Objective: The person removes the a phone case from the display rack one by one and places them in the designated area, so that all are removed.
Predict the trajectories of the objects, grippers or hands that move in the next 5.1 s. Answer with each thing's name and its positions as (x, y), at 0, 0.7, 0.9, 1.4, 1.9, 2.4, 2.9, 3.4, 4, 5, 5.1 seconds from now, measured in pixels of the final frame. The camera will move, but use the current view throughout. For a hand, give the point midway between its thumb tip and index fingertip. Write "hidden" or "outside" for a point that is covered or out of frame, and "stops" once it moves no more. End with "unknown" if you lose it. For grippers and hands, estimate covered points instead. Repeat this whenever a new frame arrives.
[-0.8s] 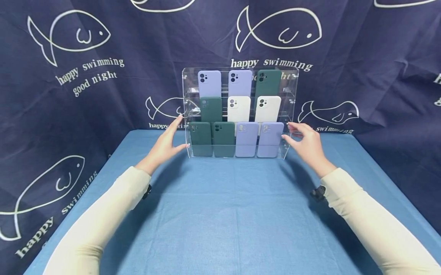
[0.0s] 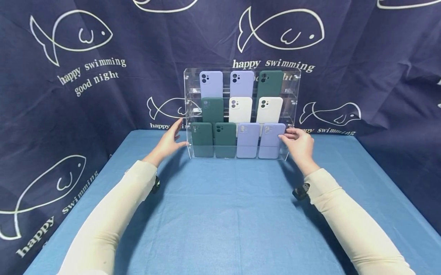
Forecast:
lavender phone case: (271, 141) (271, 141) (271, 141) (271, 141) (272, 139) (275, 133) (278, 128) (269, 133) (255, 142) (224, 159) (223, 160)
left hand: (189, 131) (192, 134) (192, 135) (194, 138) stops
right hand: (288, 133) (288, 135) (288, 134) (288, 134) (288, 133) (292, 127) (296, 122) (286, 127) (271, 136) (239, 152) (238, 153)

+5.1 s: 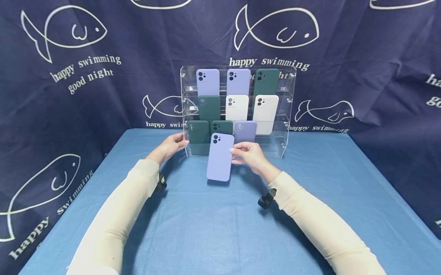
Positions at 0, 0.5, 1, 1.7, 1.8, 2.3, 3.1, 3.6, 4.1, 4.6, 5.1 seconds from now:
lavender phone case: (220, 157) (209, 163) (199, 168) (193, 172) (193, 172) (190, 172) stops
right hand: (235, 150) (222, 156) (212, 160) (206, 165) (206, 165) (205, 165) (202, 168) (203, 167) (204, 164) (207, 159) (223, 146)

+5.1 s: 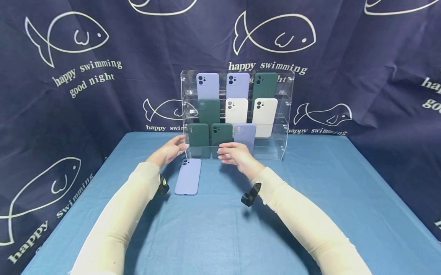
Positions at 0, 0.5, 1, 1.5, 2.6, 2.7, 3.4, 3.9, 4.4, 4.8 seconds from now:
lavender phone case: (245, 137) (245, 137) (245, 137) (245, 137) (245, 141) (245, 141) (245, 138) (247, 134) (253, 126) (249, 133)
right hand: (223, 149) (235, 138) (246, 132) (257, 130) (257, 136) (257, 136) (259, 135) (261, 131) (267, 125) (265, 128)

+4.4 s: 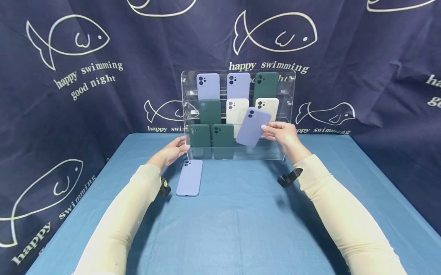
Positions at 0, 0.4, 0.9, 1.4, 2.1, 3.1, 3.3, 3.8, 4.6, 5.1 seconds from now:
lavender phone case: (253, 127) (250, 133) (239, 149) (228, 162) (214, 175) (209, 177) stops
right hand: (268, 125) (266, 128) (254, 145) (242, 156) (227, 170) (224, 171) (223, 171) (222, 172) (222, 171) (224, 167)

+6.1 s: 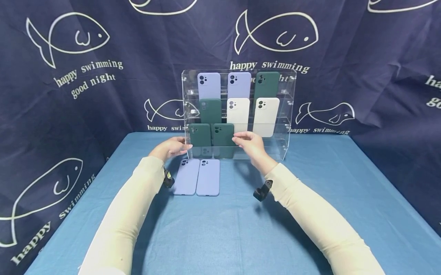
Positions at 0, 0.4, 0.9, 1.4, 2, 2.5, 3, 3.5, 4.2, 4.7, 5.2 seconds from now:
dark green phone case: (223, 141) (223, 141) (223, 141) (223, 141) (223, 141) (224, 138) (225, 134) (231, 125) (231, 134) (232, 147) (232, 163)
right hand: (238, 137) (241, 130) (237, 134) (236, 135) (236, 137) (237, 135) (239, 131) (245, 122) (247, 129) (248, 142) (246, 157)

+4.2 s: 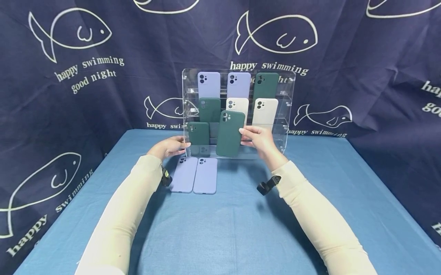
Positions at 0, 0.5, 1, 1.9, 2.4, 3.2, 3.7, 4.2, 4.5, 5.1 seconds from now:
dark green phone case: (230, 134) (231, 147) (230, 162) (228, 174) (227, 175) stops
right hand: (245, 128) (246, 142) (244, 156) (240, 170) (239, 170) (239, 170) (239, 171) (239, 168) (239, 166) (236, 157)

